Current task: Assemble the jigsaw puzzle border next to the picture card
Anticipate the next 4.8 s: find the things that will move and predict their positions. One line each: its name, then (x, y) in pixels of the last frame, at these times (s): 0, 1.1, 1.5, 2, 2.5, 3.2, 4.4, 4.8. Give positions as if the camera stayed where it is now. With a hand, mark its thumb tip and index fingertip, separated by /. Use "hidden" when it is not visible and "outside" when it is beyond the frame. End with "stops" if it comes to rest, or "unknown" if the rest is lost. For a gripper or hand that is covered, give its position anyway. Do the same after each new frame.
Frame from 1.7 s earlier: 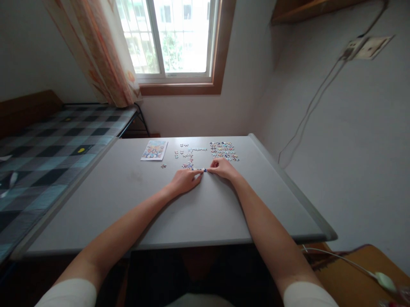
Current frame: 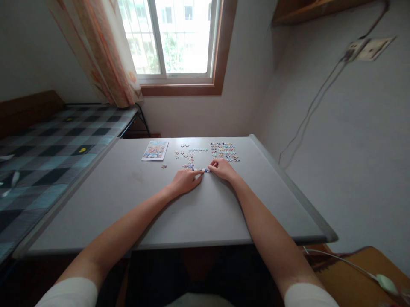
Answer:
small colorful jigsaw piece: (209, 168) (208, 168) (208, 168) (209, 168) (209, 168) (207, 162) (197, 162) (196, 162)
left hand: (201, 177)/(203, 173) (202, 177)/(203, 173) (201, 177)/(204, 172) (186, 166)/(185, 164) (186, 168)/(184, 166) (193, 162)/(191, 162) (196, 167)/(195, 164) (196, 167)/(195, 162)
right hand: (209, 167)/(210, 169) (209, 168)/(210, 168) (209, 168)/(210, 168) (209, 168)/(210, 169) (210, 168)/(210, 169) (208, 162)/(207, 164) (198, 163)/(198, 161) (198, 163)/(198, 162)

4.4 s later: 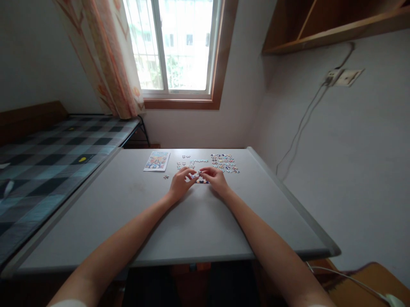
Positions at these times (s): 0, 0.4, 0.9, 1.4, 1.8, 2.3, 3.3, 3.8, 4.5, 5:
small colorful jigsaw piece: (199, 173) (198, 173) (193, 170) (196, 173) (198, 175) (198, 175) (218, 165) (208, 176) stops
left hand: (198, 177)/(197, 175) (198, 177)/(197, 173) (192, 173)/(191, 172) (196, 176)/(194, 174) (197, 178)/(196, 175) (197, 178)/(196, 176) (198, 186)/(202, 185) (203, 192)/(207, 187) (207, 199)/(213, 190) (207, 199)/(212, 190)
right hand: (200, 174)/(200, 172) (201, 174)/(200, 173) (211, 170)/(207, 169) (208, 171)/(204, 170) (205, 173)/(199, 172) (204, 175)/(199, 173) (220, 163)/(219, 161) (209, 175)/(208, 173) (209, 178)/(208, 178) (210, 178)/(207, 177)

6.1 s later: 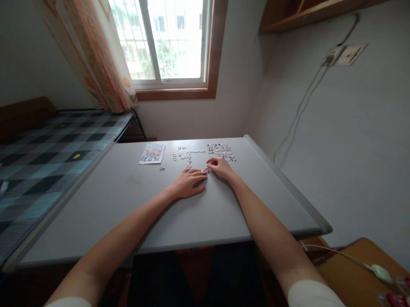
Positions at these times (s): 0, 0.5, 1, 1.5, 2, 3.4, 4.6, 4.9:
small pale jigsaw piece: (179, 155) (179, 155) (179, 155) (179, 155) (179, 155) (176, 161) (193, 164) (193, 165)
left hand: (205, 187)/(210, 179) (205, 187)/(210, 179) (204, 187)/(210, 179) (194, 172)/(196, 171) (184, 169)/(180, 174) (180, 164)/(177, 165) (193, 166)/(192, 165) (194, 167)/(193, 166)
right hand: (208, 166)/(206, 165) (207, 169)/(205, 167) (213, 166)/(210, 166) (213, 167)/(210, 167) (212, 167)/(209, 167) (212, 167)/(209, 167) (197, 168)/(195, 165) (195, 167)/(194, 167)

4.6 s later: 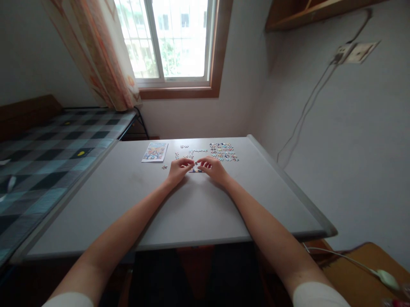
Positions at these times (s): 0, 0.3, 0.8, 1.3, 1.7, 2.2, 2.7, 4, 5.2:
small pale jigsaw piece: (195, 163) (196, 164) (196, 164) (196, 163) (189, 160) (196, 164) (195, 165) (196, 165) (207, 157)
left hand: (195, 165)/(194, 164) (196, 166)/(195, 165) (194, 166)/(194, 164) (193, 165)/(194, 165) (187, 162)/(188, 163) (192, 167)/(193, 166) (192, 167)/(193, 167) (192, 168)/(193, 168) (194, 171)/(195, 169)
right hand: (199, 167)/(197, 164) (197, 166)/(196, 166) (199, 164)/(199, 164) (199, 165)/(198, 162) (202, 164)/(201, 163) (200, 166)/(198, 164) (199, 167)/(197, 165) (198, 166)/(196, 166) (210, 158)/(208, 157)

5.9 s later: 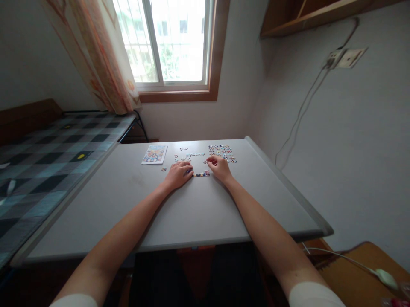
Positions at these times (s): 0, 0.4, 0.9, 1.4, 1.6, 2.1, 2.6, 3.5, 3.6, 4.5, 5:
small pale jigsaw piece: (205, 162) (205, 166) (205, 168) (206, 169) (206, 169) (205, 169) (205, 170) (208, 170) hidden hidden hidden

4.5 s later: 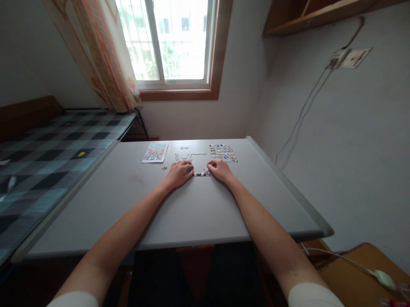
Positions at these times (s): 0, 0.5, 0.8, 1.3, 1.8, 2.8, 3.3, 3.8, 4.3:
small dark jigsaw piece: (165, 168) (165, 168) (165, 168) (165, 168) (165, 168) (165, 168) (164, 167) (167, 166) (187, 165)
left hand: (193, 172)/(195, 169) (193, 172)/(195, 169) (193, 173)/(195, 169) (194, 174)/(194, 169) (194, 174)/(194, 170) (169, 164)/(165, 164) (164, 168)/(162, 168) (166, 169)/(165, 168) (187, 166)/(185, 166)

